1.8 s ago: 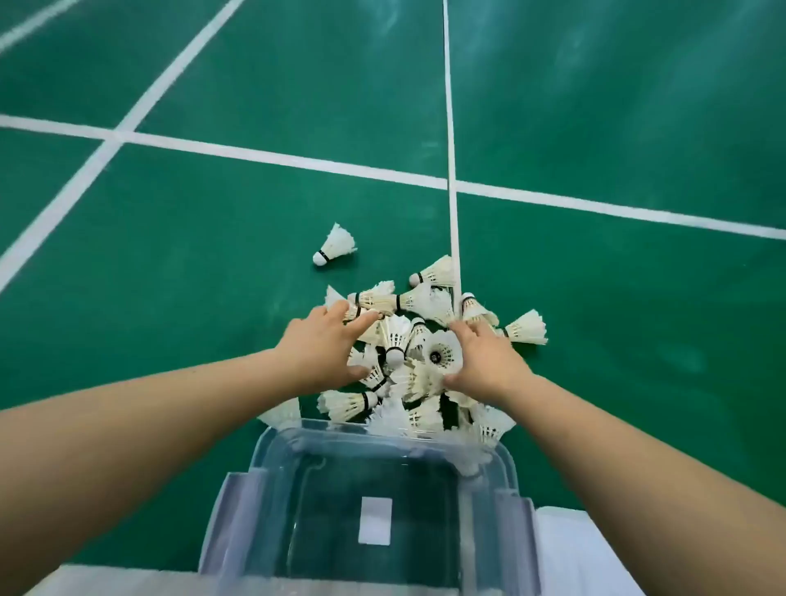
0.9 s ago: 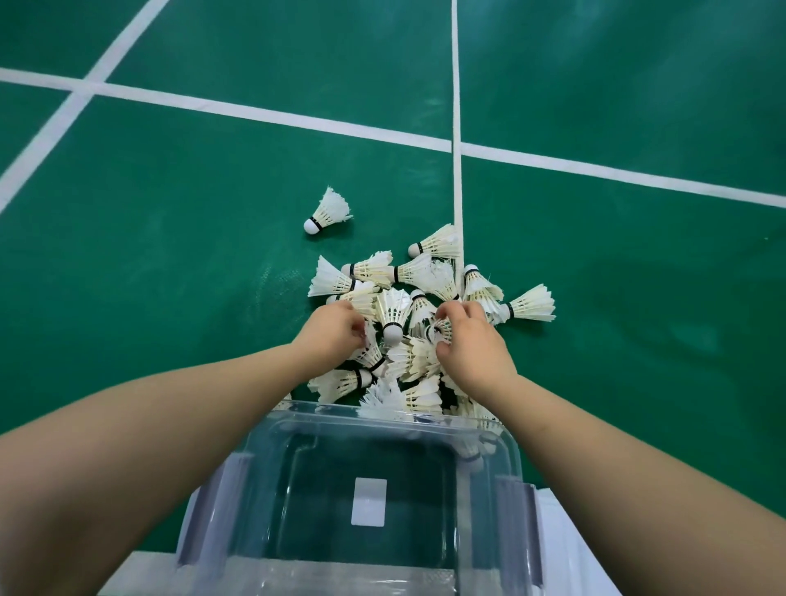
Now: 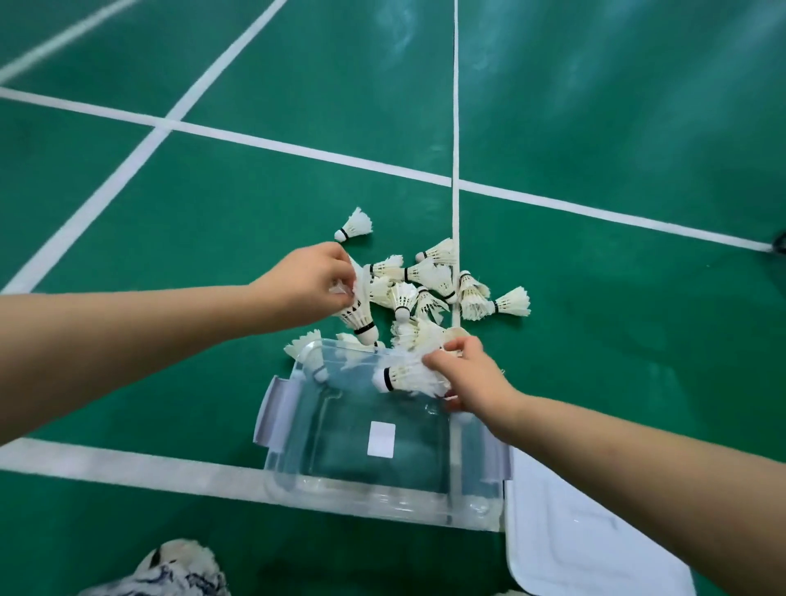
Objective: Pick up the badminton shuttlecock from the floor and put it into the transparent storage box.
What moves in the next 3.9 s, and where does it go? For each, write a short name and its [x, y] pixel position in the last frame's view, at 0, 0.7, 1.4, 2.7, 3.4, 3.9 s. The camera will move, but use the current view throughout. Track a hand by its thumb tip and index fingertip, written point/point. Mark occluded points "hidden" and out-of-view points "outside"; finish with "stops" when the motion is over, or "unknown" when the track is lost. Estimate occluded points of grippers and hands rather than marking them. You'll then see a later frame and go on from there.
white feather shuttlecock: [408, 379] [352, 397] [346, 400] stops
white feather shuttlecock: [357, 313] [351, 339] [369, 366] [373, 404] [365, 406] [365, 406]
white feather shuttlecock: [352, 283] [352, 318] [368, 329] [364, 347] [373, 359] [384, 354]
left hand: [354, 288]/[351, 289] [349, 323]/[347, 321] [372, 336]/[374, 330] [356, 336]/[378, 338] [373, 349]/[409, 321] [407, 348]/[410, 323]
right hand: [424, 356]/[437, 349] [363, 392]/[362, 393] [398, 341]/[395, 298] [384, 410]/[383, 414] [402, 369]/[398, 360] [409, 363]/[403, 335]

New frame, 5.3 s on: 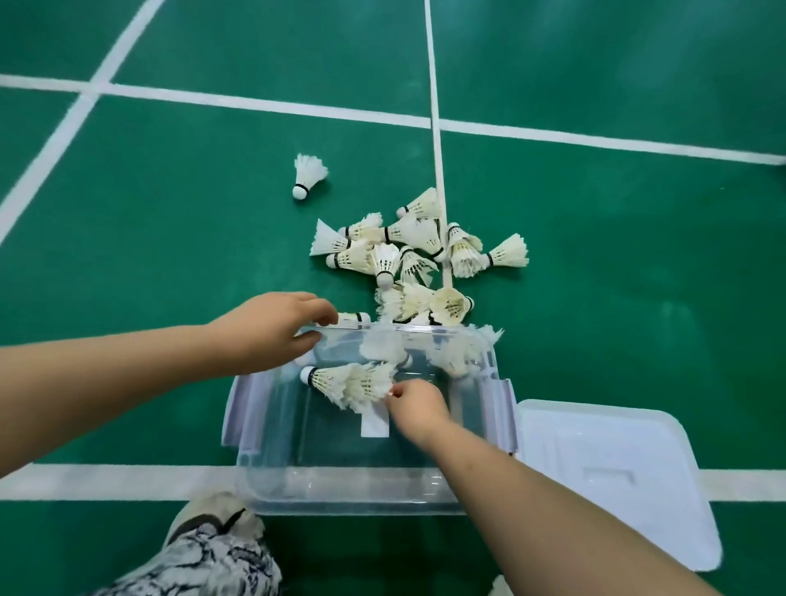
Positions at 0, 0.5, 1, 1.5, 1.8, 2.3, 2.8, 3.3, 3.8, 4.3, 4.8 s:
cream feather shuttlecock: [451, 306] [451, 306] [451, 306] [451, 306] [436, 298] [443, 293] [471, 254] [444, 354] [424, 378] [404, 377] [405, 394]
white feather shuttlecock: [386, 263] [386, 263] [386, 263] [386, 263] [391, 259] [399, 242] [386, 169] [357, 241] [380, 264] [381, 274] [388, 285]
white feather shuttlecock: [407, 301] [407, 301] [407, 301] [407, 301] [411, 297] [412, 287] [395, 236] [367, 313] [386, 329] [384, 337] [390, 346]
left hand: [325, 328]/[340, 314] [340, 335]/[359, 317] [438, 250]/[442, 231] [400, 300]/[388, 257] [406, 307]/[410, 266] [397, 282]/[417, 263] [367, 230]/[405, 204] [333, 306]/[376, 283] [351, 324]/[390, 301] [353, 329]/[391, 307] [360, 339]/[397, 317]
right hand: [392, 400]/[383, 414] [426, 373]/[421, 377] [501, 274]/[487, 277] [443, 319]/[434, 277] [431, 310]/[423, 290] [456, 291]/[432, 271] [488, 244]/[459, 224] [461, 327]/[449, 332] [459, 377]/[445, 359] [427, 384]/[418, 370] [396, 404]/[417, 364]

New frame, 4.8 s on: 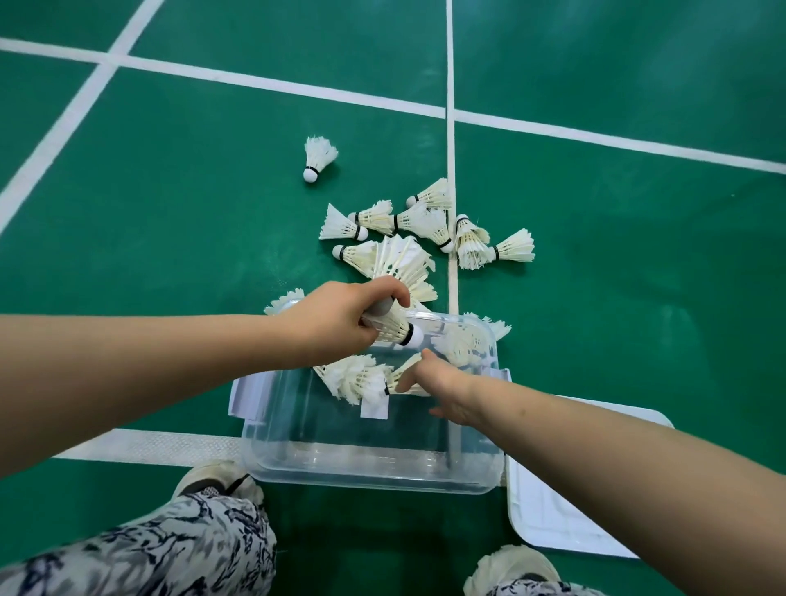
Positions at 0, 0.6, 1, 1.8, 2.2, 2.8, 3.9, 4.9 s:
white feather shuttlecock: [399, 268] [400, 279] [407, 301] [408, 383] [416, 369] [415, 373] [425, 387] [425, 387]
white feather shuttlecock: [397, 328] [394, 341] [395, 367] [334, 391] [347, 375] [351, 387] [361, 429] [331, 437]
left hand: [368, 320]/[405, 301] [373, 333]/[407, 314] [373, 354]/[419, 344] [312, 376]/[332, 390] [329, 366]/[359, 368] [340, 435]/[354, 391] [323, 310]/[351, 314] [331, 326]/[358, 320]
right hand: [398, 387]/[420, 351] [407, 349]/[413, 291] [417, 283]/[419, 289] [432, 357]/[429, 353] [446, 362]/[444, 359] [429, 388]/[426, 382] [371, 427]/[381, 427] [391, 333]/[387, 340]

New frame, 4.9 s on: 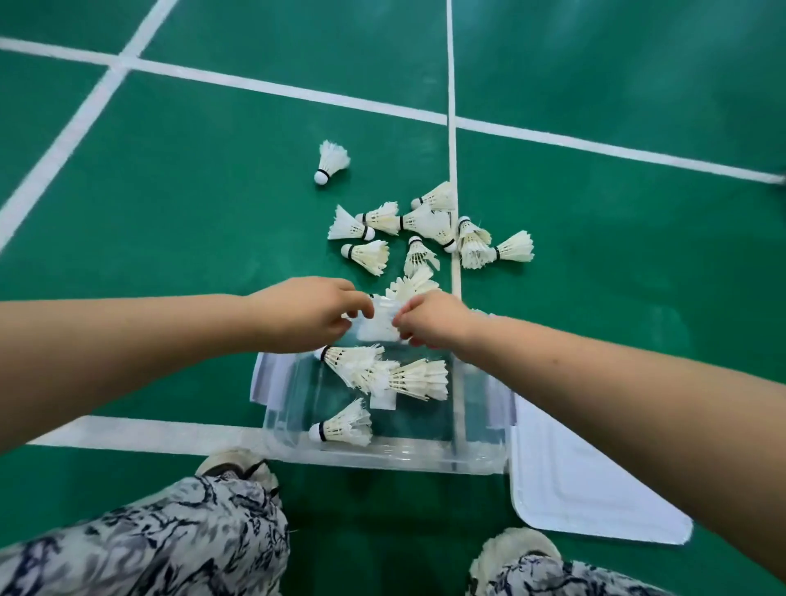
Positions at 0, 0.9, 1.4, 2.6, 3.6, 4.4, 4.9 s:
white feather shuttlecock: hidden hidden hidden [429, 322] [367, 424] stops
white feather shuttlecock: [413, 288] [413, 288] [402, 271] [394, 348] [385, 327] [405, 372] [425, 395]
cream feather shuttlecock: [356, 296] [356, 296] [358, 278] [359, 356] [352, 341] [368, 375] [370, 368]
white feather shuttlecock: hidden hidden [323, 290] [296, 348] [294, 345] hidden hidden
left hand: [350, 316]/[374, 312] [362, 302]/[355, 279] [346, 276]/[351, 264] [344, 336]/[366, 323] [338, 324]/[359, 309] [367, 346]/[393, 346] [359, 345]/[398, 326]
right hand: [405, 325]/[399, 332] [398, 300]/[392, 272] [404, 269]/[409, 271] [420, 310]/[411, 300] [390, 422]/[373, 429] [424, 370]/[405, 330] [431, 394]/[437, 396]

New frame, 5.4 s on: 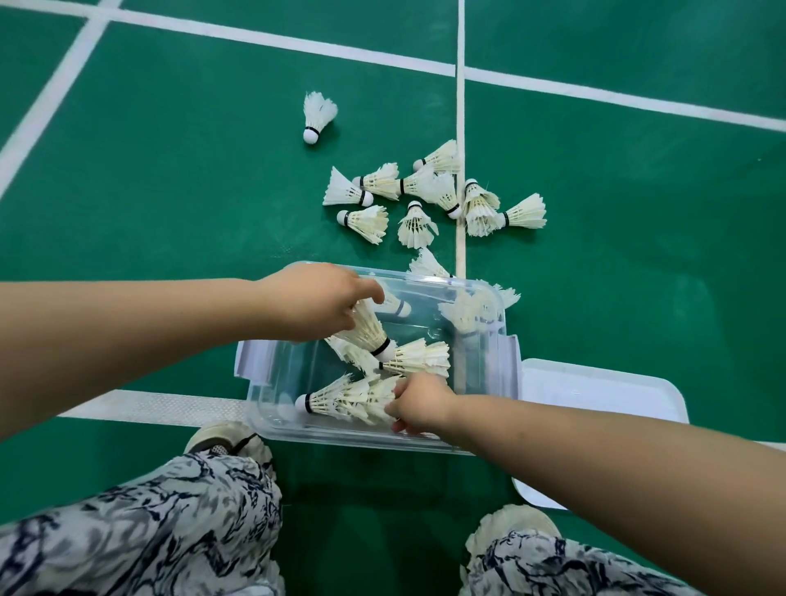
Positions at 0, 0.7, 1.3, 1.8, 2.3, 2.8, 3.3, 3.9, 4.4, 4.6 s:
cream feather shuttlecock: [370, 331] [376, 368] [404, 389] [445, 389] [408, 402] stops
white feather shuttlecock: hidden hidden hidden [354, 334] [363, 342] [372, 347] [387, 358] [432, 397] [423, 402] [423, 402]
left hand: [356, 312]/[385, 291] [368, 343]/[406, 319] [388, 366]/[404, 320] [352, 339]/[363, 313] [359, 324]/[373, 307] [368, 326]/[383, 309] [382, 326]/[393, 306] [374, 333]/[397, 291] [372, 337]/[396, 299] [360, 346]/[378, 335]
right hand: [388, 406]/[386, 411] [397, 354]/[390, 317] [387, 355]/[385, 337] [447, 360]/[452, 362] [422, 393]/[427, 402] [418, 370]/[437, 387] [403, 346]/[406, 339] [446, 378]/[451, 390] [452, 398]/[443, 406] [444, 403]/[431, 397]

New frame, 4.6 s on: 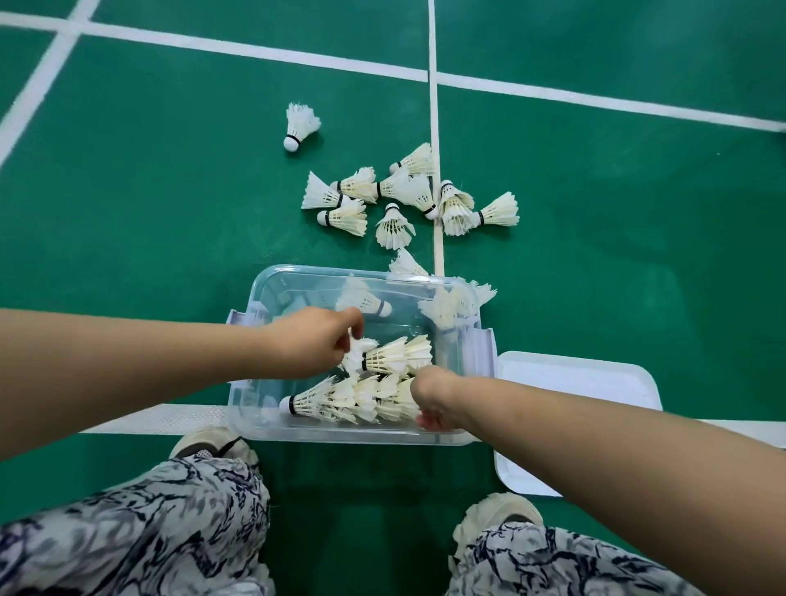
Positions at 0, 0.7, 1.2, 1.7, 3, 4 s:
white feather shuttlecock: hidden [348, 330] [366, 331] [360, 338] [341, 340] [341, 340]
white feather shuttlecock: [356, 356] [365, 350] hidden hidden [367, 342] [367, 342]
cream feather shuttlecock: [383, 359] [391, 349] [390, 345] [394, 342] [395, 348] [395, 348]
white feather shuttlecock: [416, 353] [422, 334] hidden hidden [423, 345] [423, 345]
white feather shuttlecock: [408, 265] [408, 265] [408, 265] [408, 265] [408, 265] [405, 246]
left hand: [339, 345]/[357, 334] [322, 374]/[358, 360] [328, 346]/[370, 341] [326, 355]/[369, 344] [349, 246]/[342, 178] [349, 219]/[344, 217]
right hand: [424, 398]/[413, 393] [420, 361]/[409, 341] [411, 358]/[395, 341] [408, 352]/[388, 339] [411, 257]/[419, 205] [405, 254]/[405, 233]

